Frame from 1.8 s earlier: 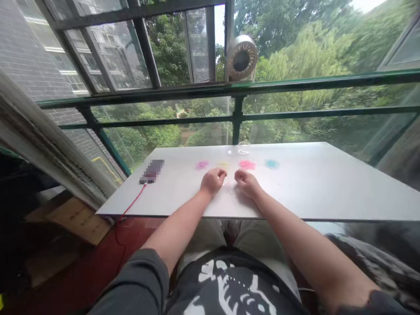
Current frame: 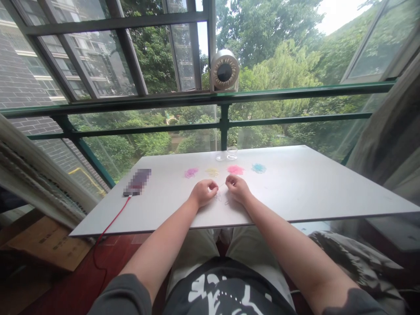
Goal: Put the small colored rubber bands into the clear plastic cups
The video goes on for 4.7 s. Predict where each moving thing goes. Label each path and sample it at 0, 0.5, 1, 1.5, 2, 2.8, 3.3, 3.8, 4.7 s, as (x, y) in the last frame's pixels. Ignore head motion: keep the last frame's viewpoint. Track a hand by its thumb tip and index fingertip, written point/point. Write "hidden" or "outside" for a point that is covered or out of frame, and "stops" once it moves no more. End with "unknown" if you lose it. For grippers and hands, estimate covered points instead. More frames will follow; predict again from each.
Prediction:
right hand: (227, 184)/(226, 185) (225, 187)/(223, 188) (223, 189)/(222, 190) (223, 192)/(219, 193) (222, 191)/(220, 192) (224, 191)/(223, 192) (224, 191)/(223, 192) (225, 189)/(224, 189) (228, 184)/(226, 186)

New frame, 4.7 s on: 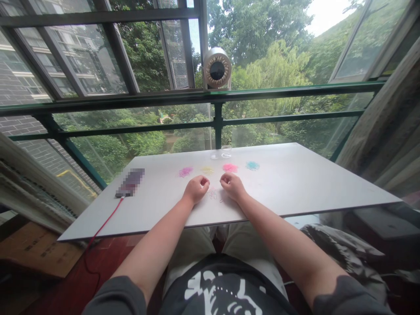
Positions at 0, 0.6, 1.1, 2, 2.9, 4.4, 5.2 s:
teal rubber band: hidden hidden (222, 183) (237, 174) (257, 168) hidden hidden
left hand: (208, 184)/(209, 185) (212, 186)/(212, 186) (210, 187)/(211, 188) (209, 185)/(210, 186) (210, 186)/(211, 187) (193, 182)/(198, 178) (205, 189)/(211, 187)
right hand: (222, 182)/(221, 184) (219, 185)/(219, 186) (224, 182)/(223, 184) (239, 174)/(236, 176) (260, 170)/(257, 170) (226, 185)/(227, 188) (217, 183)/(216, 182)

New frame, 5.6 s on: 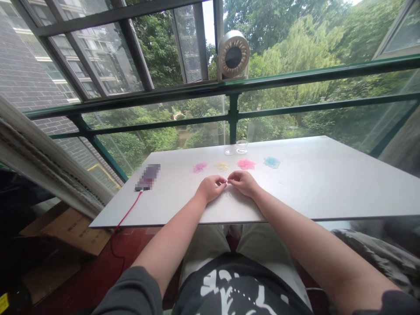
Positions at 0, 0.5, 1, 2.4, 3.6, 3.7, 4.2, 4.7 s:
left hand: (226, 186)/(226, 184) (224, 183)/(225, 182) (224, 182)/(224, 180) (225, 183)/(224, 182) (227, 187)/(226, 188) (228, 189)/(227, 189) (217, 177)/(216, 179) (220, 179)/(219, 181)

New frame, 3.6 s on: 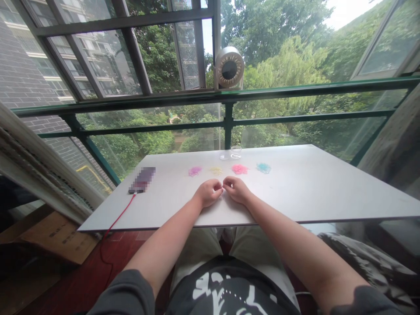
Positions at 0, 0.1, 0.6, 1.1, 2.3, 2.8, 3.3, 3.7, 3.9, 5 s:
left hand: (222, 191)/(220, 192) (222, 192)/(221, 193) (212, 181)/(211, 183) (215, 183)/(214, 184) (214, 182)/(214, 183) (214, 182)/(214, 183) (216, 183)/(215, 184) (220, 186)/(219, 187) stops

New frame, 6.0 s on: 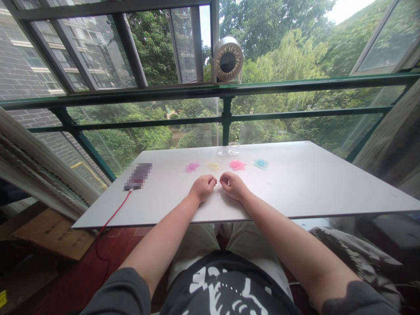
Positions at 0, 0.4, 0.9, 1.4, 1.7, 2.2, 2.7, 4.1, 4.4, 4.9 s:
purple rubber band: hidden hidden hidden hidden (214, 179) (199, 171) (190, 169) hidden hidden hidden
left hand: (215, 181)/(216, 186) (215, 181)/(216, 186) (216, 182)/(216, 186) (216, 183)/(217, 185) (213, 180)/(213, 182) (199, 173)/(200, 174) (190, 172)/(191, 171) (206, 171)/(211, 165) (202, 170)/(207, 164) (208, 184)/(213, 181)

